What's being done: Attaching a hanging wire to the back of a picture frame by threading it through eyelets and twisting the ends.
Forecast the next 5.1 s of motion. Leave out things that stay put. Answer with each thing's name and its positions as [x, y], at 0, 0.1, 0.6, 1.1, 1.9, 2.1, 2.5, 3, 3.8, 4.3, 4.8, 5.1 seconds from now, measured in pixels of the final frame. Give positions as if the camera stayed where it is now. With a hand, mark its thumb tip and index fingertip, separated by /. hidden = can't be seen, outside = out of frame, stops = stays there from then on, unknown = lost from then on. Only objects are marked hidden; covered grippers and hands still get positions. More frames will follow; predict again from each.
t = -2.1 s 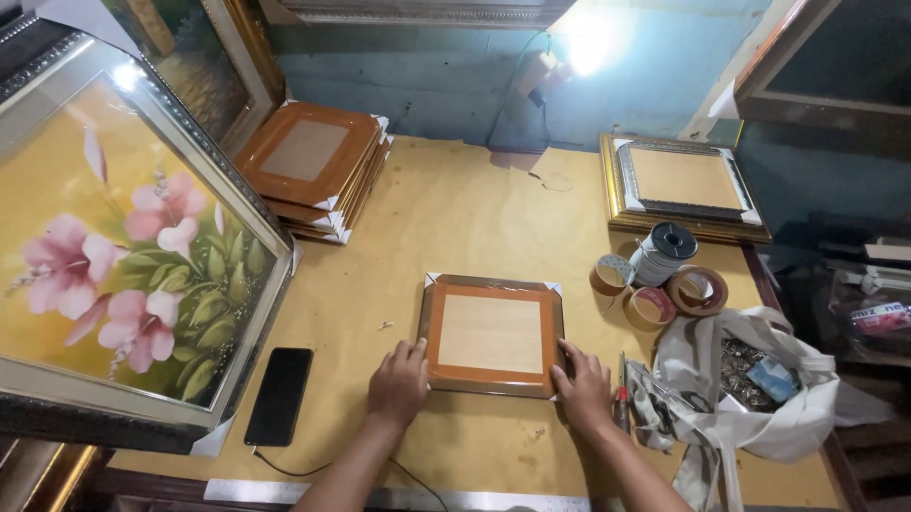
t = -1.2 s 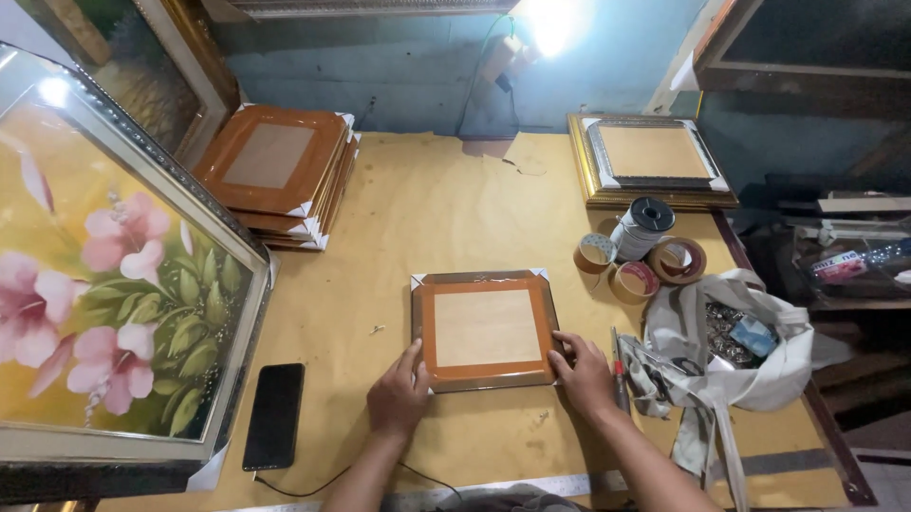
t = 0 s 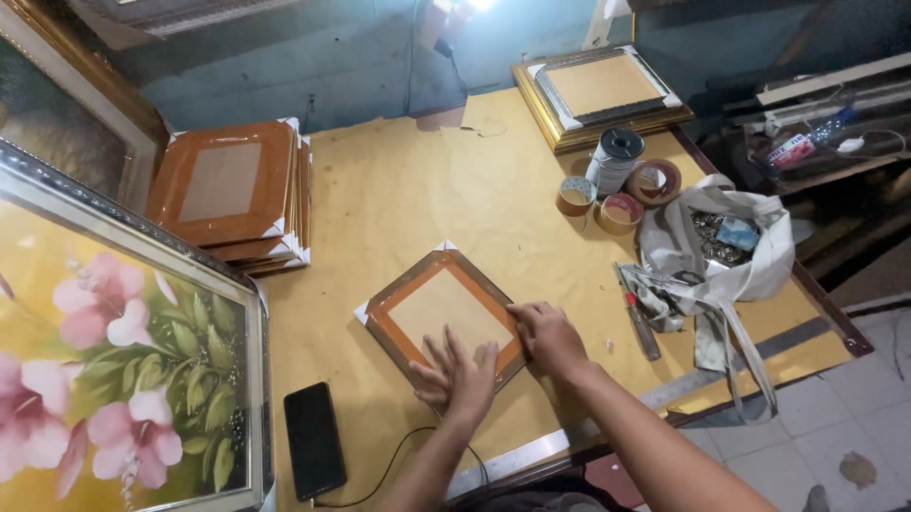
brown picture frame with orange taped back: [446, 321] [462, 315] [519, 307] [506, 306] [486, 320] stops
white cloth bag of metal hardware: [717, 247] [717, 247] [717, 247] [717, 247] [717, 247] [717, 247] [732, 233] [732, 227] [724, 230] [721, 236] [717, 237] [709, 240]
left hand: [496, 344]/[448, 328] [479, 318]/[449, 301] [504, 386]/[472, 338] [487, 381]/[456, 336] [656, 325]/[648, 284] [700, 308]/[704, 272] [747, 267]/[738, 231] [733, 239]/[729, 236] [727, 229]/[724, 228] [725, 231]/[721, 223] [721, 232]/[696, 196] [716, 237]/[693, 203]
right hand: [520, 324]/[509, 308] [524, 345]/[532, 334] [539, 323]/[546, 299] [570, 321]/[561, 308] [768, 250]/[754, 251] [791, 245]/[776, 241] [742, 235]/[737, 234] [760, 223]/[749, 224] [738, 239]/[734, 229] [738, 233]/[743, 235] [748, 230]/[728, 232] [739, 216]/[721, 206]

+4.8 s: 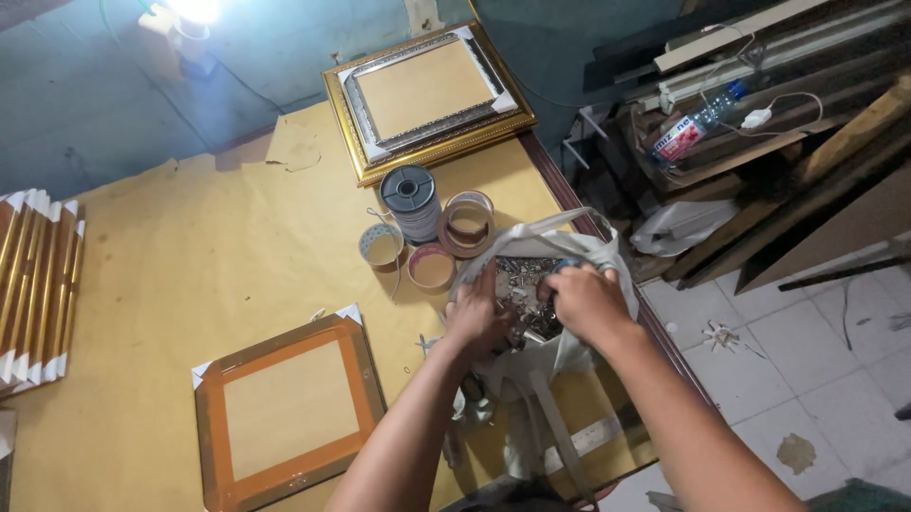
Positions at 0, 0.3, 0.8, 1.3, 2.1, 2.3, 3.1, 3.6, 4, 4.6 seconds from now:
small blue packet: [567, 265] hidden hidden hidden hidden hidden hidden hidden hidden [566, 306]
right hand: [563, 294]/[547, 293] [563, 268]/[549, 253] [544, 280]/[545, 275] [551, 281]/[549, 273] [558, 282]/[538, 288] [537, 267]/[525, 266] [554, 265]/[550, 266] [559, 281]/[545, 291] [520, 270]/[517, 267] [550, 254]/[553, 254]

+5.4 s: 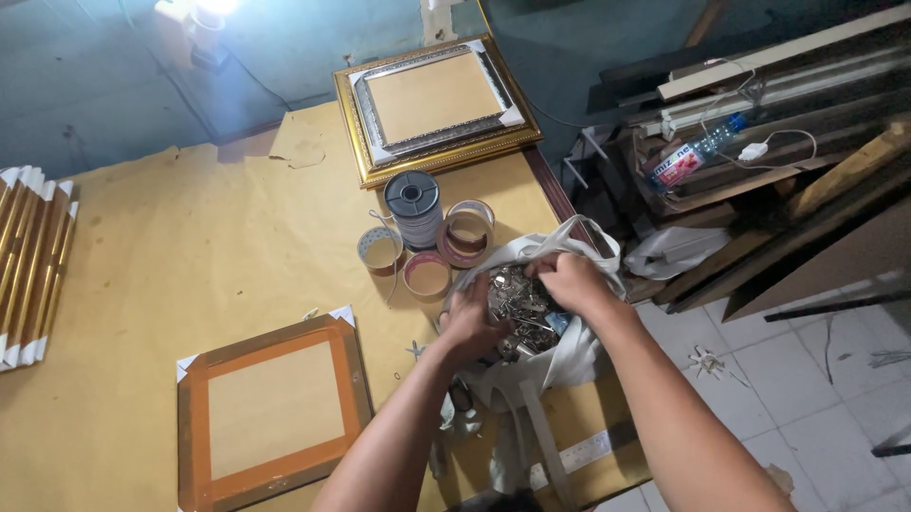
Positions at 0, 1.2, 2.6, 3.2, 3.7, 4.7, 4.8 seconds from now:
right hand: [535, 267]/[531, 276] [521, 292]/[523, 279] [516, 303]/[509, 297] [517, 295]/[515, 293] [526, 278]/[523, 278] [529, 264]/[540, 261] [530, 263]/[540, 265]

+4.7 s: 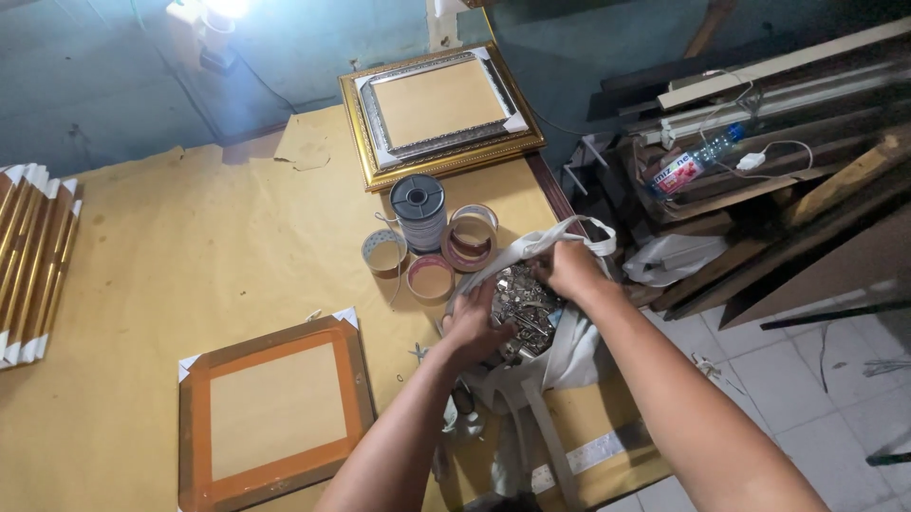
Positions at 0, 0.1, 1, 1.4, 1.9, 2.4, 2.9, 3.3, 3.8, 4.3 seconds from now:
right hand: [532, 268]/[543, 265] [533, 267]/[543, 269] [527, 279]/[525, 274] [524, 277]/[522, 272] [551, 262]/[546, 270] [521, 255]/[526, 257] [531, 270]/[534, 267] [529, 268]/[534, 262] [519, 280]/[534, 267] [529, 274]/[536, 277]

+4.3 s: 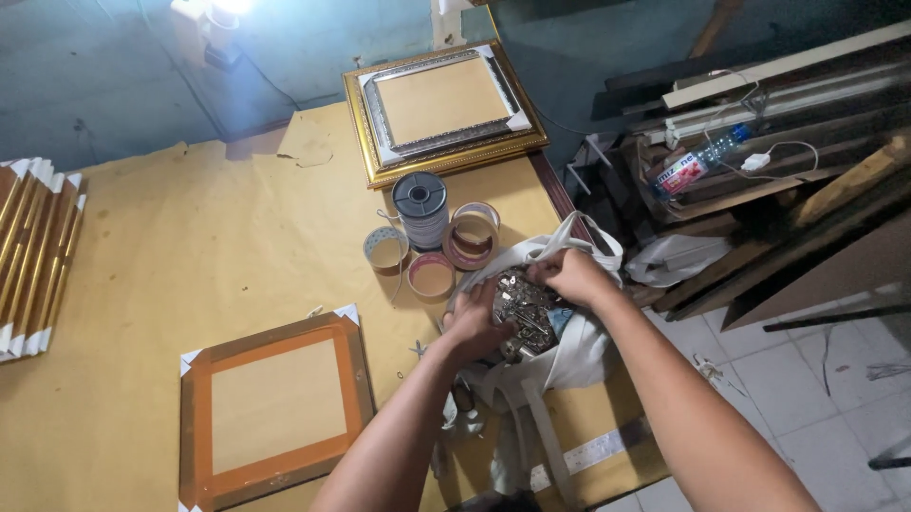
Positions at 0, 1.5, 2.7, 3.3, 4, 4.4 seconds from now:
small metal hanger eyelets and screws: hidden [442, 393] [281, 444] [278, 446] [271, 447] [265, 449]
left hand: [515, 327]/[498, 274] [432, 403]/[431, 397] [242, 458]/[244, 443] [242, 441]/[247, 429] [254, 452]/[257, 443] [249, 458]/[252, 449]
right hand: [529, 273]/[537, 276] [444, 396]/[436, 395] [291, 432]/[275, 409] [277, 455]/[284, 446] [270, 454]/[273, 436] [266, 458]/[261, 442]

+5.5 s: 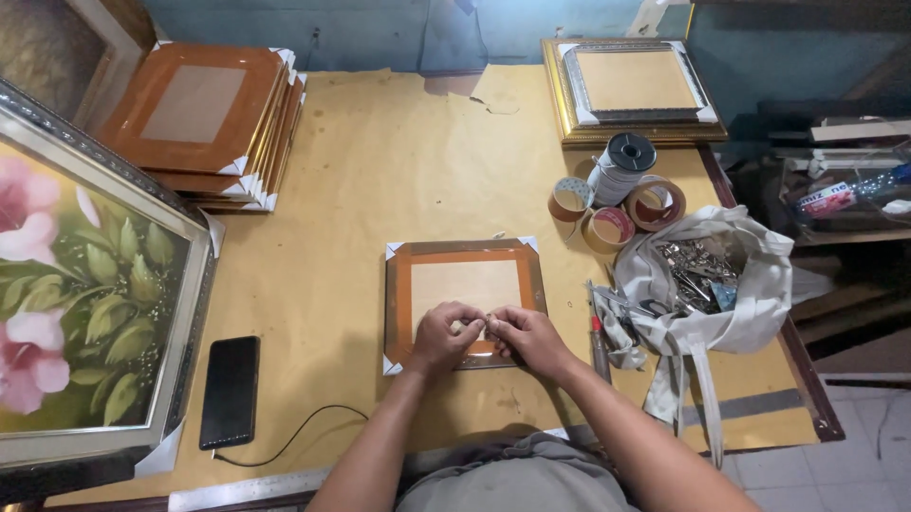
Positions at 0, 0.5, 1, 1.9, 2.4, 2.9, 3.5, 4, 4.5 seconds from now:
left hand: [483, 323]/[485, 317] [485, 321]/[488, 317] [480, 321]/[483, 320] [480, 322]/[482, 322] [484, 315]/[482, 318] [480, 312]/[475, 317] [469, 311]/[467, 312] [473, 315]/[474, 309] [482, 324]/[483, 320]
right hand: [490, 322]/[487, 326] [491, 322]/[489, 328] [487, 323]/[486, 329] [486, 327]/[486, 328] [487, 325]/[484, 326] [488, 317]/[486, 315] [494, 331]/[485, 317] [492, 314]/[487, 303] [491, 324]/[488, 307]

